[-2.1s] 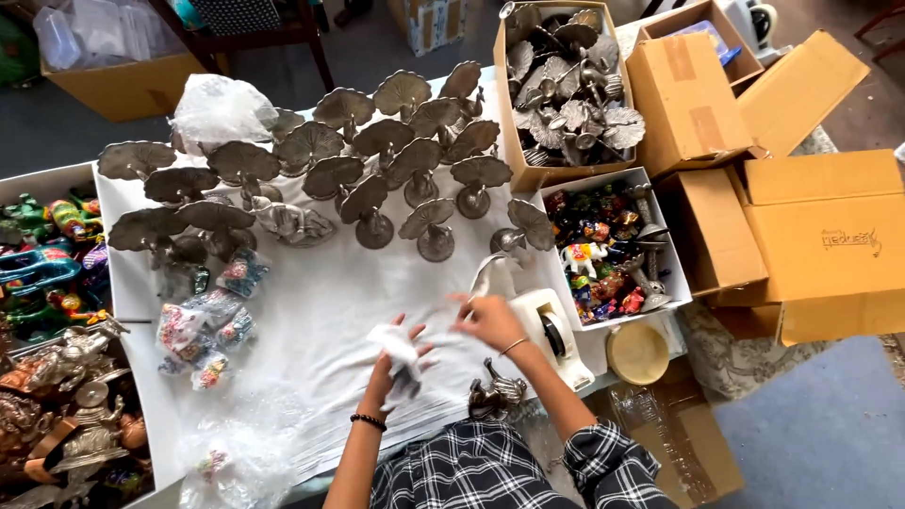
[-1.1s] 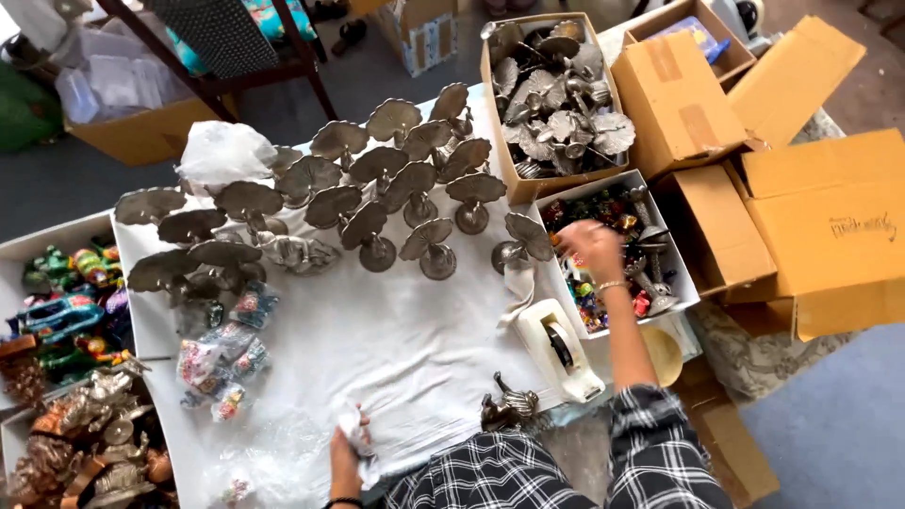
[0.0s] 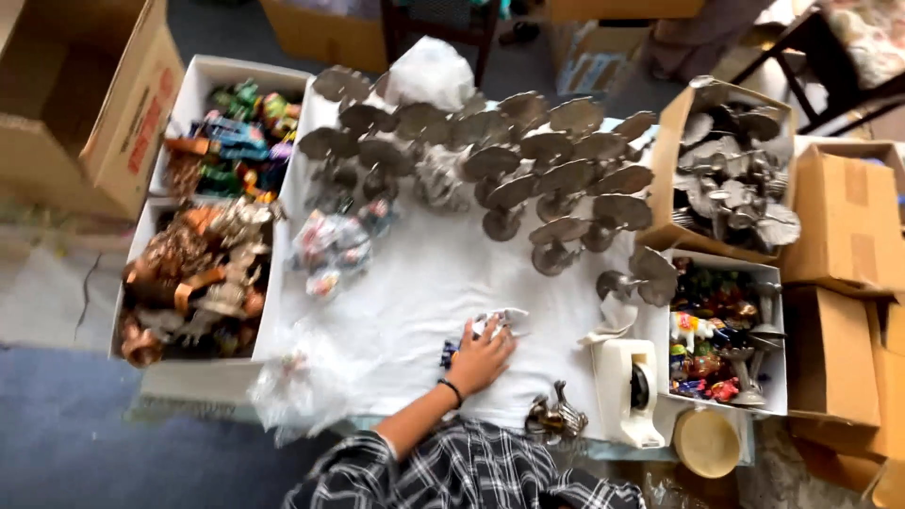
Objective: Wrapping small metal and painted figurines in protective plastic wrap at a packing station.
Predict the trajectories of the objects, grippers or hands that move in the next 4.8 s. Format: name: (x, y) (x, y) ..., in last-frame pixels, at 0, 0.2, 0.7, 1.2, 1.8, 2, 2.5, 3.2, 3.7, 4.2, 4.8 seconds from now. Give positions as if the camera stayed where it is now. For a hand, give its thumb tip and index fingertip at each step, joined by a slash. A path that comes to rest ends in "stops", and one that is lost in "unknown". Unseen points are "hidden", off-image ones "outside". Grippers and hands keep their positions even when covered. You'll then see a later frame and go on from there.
white wiping cloth: (498, 321) (492, 324) (461, 315) (454, 306) (446, 297) (449, 298) (457, 293) (475, 290) (480, 282) (480, 281) (471, 292)
small dark blue painted figurine: (451, 352) (463, 339) (434, 284) (439, 306) (444, 327) (455, 318) (461, 317) (471, 316) (476, 305) (476, 308) (474, 315)
left hand: (509, 361)/(516, 337) (465, 370)/(478, 350) (443, 302)/(442, 275) (452, 299)/(470, 298) (451, 292)/(461, 295) (453, 298)/(462, 297) (452, 291)/(464, 294) (467, 295)/(478, 294) (473, 297)/(479, 294) (473, 300)/(479, 308) (485, 314)/(483, 314)
right hand: outside/(554, 497) (525, 453)/(527, 435) (470, 342)/(473, 325) (454, 296)/(458, 295) (450, 309)/(460, 291) (455, 313)/(458, 300) (466, 320)/(457, 298) (488, 301)/(485, 288) (470, 305)/(482, 297) (485, 297)/(488, 286) (482, 304)/(484, 293)

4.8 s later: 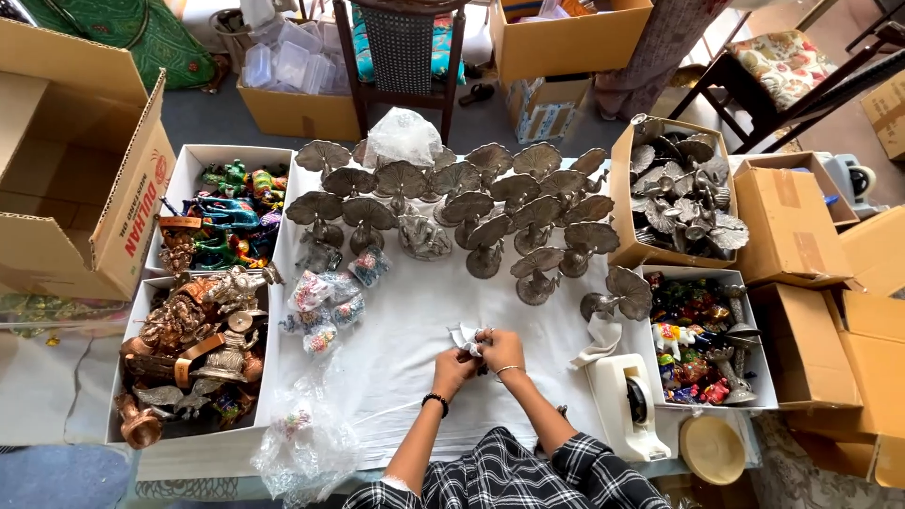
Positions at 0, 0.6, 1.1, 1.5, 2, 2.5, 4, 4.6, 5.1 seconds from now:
white wiping cloth: (465, 338) (500, 337) (487, 339) (468, 349) (468, 351) (489, 328) (474, 315) (467, 306) (462, 329)
small dark blue painted figurine: (471, 361) (484, 358) (484, 360) (463, 364) (461, 367) (476, 349) (464, 341) (461, 345) (458, 352)
left hand: (481, 357)/(479, 359) (483, 360)/(479, 348) (484, 361)/(479, 350) (477, 366)/(470, 351) (461, 351)/(465, 343) (445, 339)/(454, 333) (453, 341)/(460, 341) (460, 348)/(460, 342) (464, 353)/(461, 341)
right hand: (477, 348)/(477, 337) (500, 344)/(499, 338) (499, 337)/(498, 333) (469, 357)/(475, 344) (473, 361)/(475, 346) (487, 344)/(491, 336) (480, 335)/(483, 322) (474, 329)/(473, 318) (467, 347)/(465, 329)

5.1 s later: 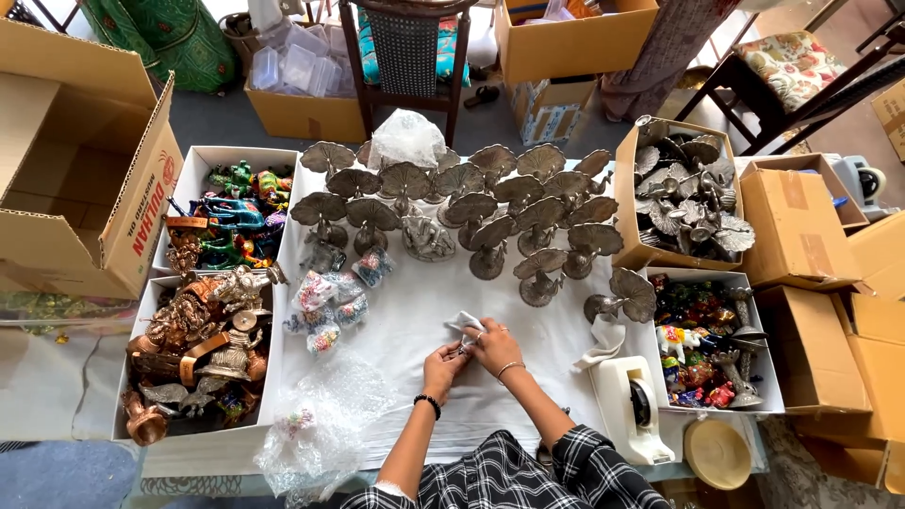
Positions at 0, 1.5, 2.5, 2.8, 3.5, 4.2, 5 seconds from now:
white wiping cloth: (465, 328) (499, 380) (455, 383) (462, 382) (439, 376) (465, 368) (453, 371)
small dark blue painted figurine: (461, 351) (447, 361) (450, 360) (452, 367) (451, 370) (450, 373) (456, 367)
left hand: (467, 352)/(464, 340) (438, 340)/(446, 330) (443, 352)/(453, 344) (450, 355)/(459, 350) (449, 342)/(460, 341) (446, 345)/(464, 345) (435, 344)/(457, 340)
right hand: (470, 346)/(469, 328) (491, 363)/(500, 371) (452, 367)/(460, 369) (459, 369)/(474, 372) (441, 376)/(441, 367) (468, 352)/(471, 345) (460, 382)/(452, 355)

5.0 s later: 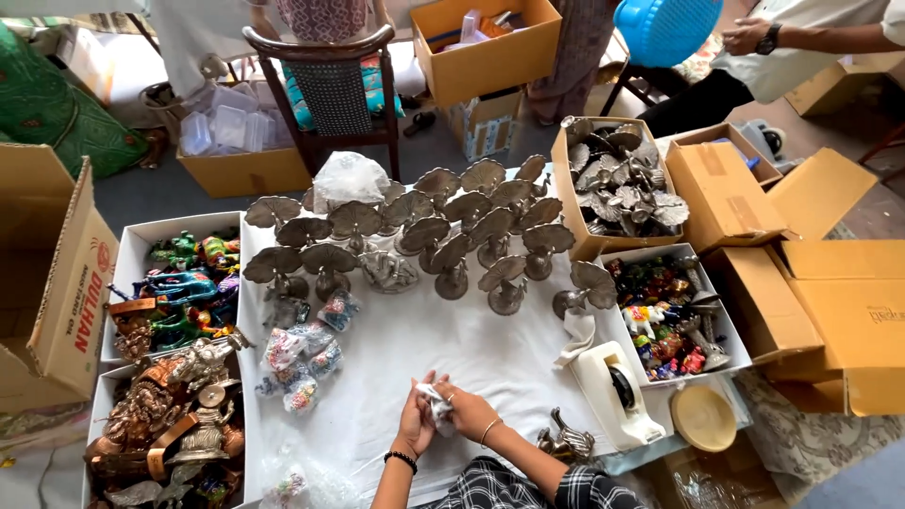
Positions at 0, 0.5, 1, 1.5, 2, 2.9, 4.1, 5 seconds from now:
white wiping cloth: (436, 403) (455, 404) (456, 405) (450, 383) (431, 379) (428, 377) (454, 355) (462, 363)
small dark blue painted figurine: (439, 398) (442, 394) (443, 393) (437, 403) hidden hidden (438, 377) (448, 377)
left hand: (413, 379)/(435, 370) (444, 387)/(455, 393) (447, 389)/(457, 393) (430, 374)/(443, 378) (423, 368)/(439, 362) (425, 373)/(435, 376) (421, 365)/(439, 365) (439, 375)/(447, 377)
right hand: (445, 413)/(432, 386) (457, 389)/(449, 378) (463, 392)/(453, 379) (460, 374)/(460, 363) (442, 393)/(434, 364) (445, 390)/(427, 363) (454, 369)/(448, 354) (449, 375)/(458, 368)

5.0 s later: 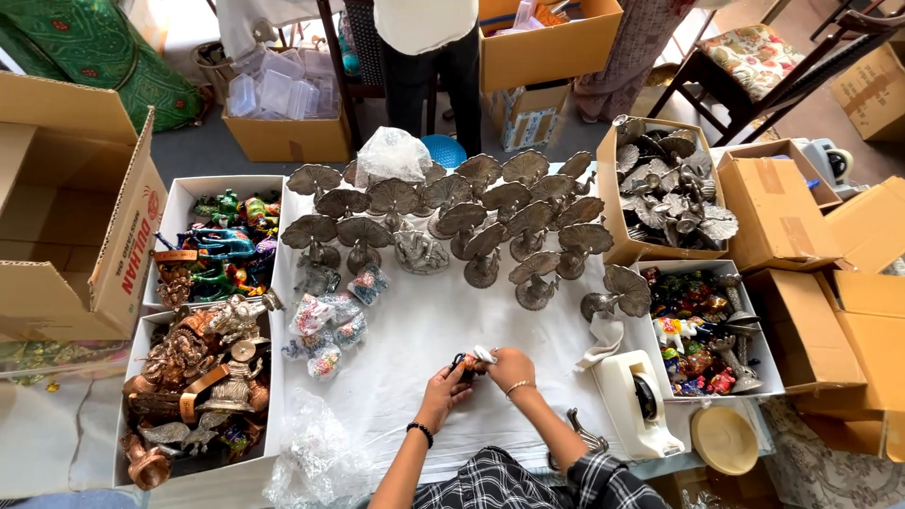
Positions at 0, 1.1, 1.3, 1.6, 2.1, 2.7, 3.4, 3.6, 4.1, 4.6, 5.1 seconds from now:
white wiping cloth: (484, 355) (483, 387) (485, 385) (481, 383) (456, 369) (467, 359) (494, 365) (497, 358) (465, 362) (479, 366) (468, 351)
small dark blue painted figurine: (468, 368) (466, 381) (464, 385) (464, 387) (464, 384) (465, 380) (477, 378) (474, 370) stops
left hand: (459, 364)/(467, 367) (475, 393)/(469, 365) (474, 399)/(473, 368) (475, 397)/(472, 369) (465, 374)/(458, 365) (474, 373)/(465, 360) (474, 385)/(482, 352) (474, 384)/(471, 349) (478, 384)/(471, 364) (477, 388)/(471, 358) (466, 371)/(463, 367)
right hand: (470, 366)/(479, 360) (478, 378)/(479, 378) (473, 386)/(481, 377) (472, 384)/(484, 371) (464, 365)/(461, 361) (474, 371)/(469, 357) (490, 383)/(493, 369) (489, 367)/(487, 357) (479, 366)/(477, 357) (490, 361)/(488, 357) (476, 381)/(476, 358)

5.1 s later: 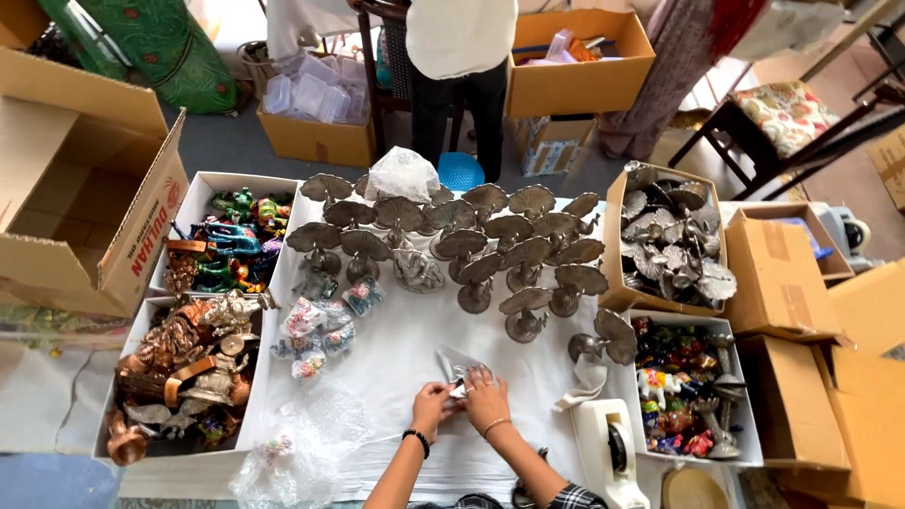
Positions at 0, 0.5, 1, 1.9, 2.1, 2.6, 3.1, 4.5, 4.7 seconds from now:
white wiping cloth: (457, 368) (460, 362) (471, 365) (458, 355) (458, 366) (459, 365) (501, 337) (445, 399) (453, 384)
small dark blue painted figurine: (455, 392) (462, 397) hidden hidden (460, 382) (465, 380) (470, 378) hidden (454, 403)
left hand: (453, 388)/(450, 383) (453, 402)/(450, 379) (476, 387)/(465, 362) (445, 370)/(466, 367) (457, 368)/(466, 366) (457, 372)/(466, 375) (464, 377)/(465, 363) (426, 371)/(450, 361) (426, 372)/(452, 362)
right hand: (460, 400)/(463, 376) (459, 392)/(473, 383) (459, 371)/(463, 364) (445, 379)/(436, 360) (465, 371)/(461, 346) (451, 371)/(454, 366) (497, 337)/(487, 352) (458, 415)/(437, 389) (465, 393)/(449, 369)

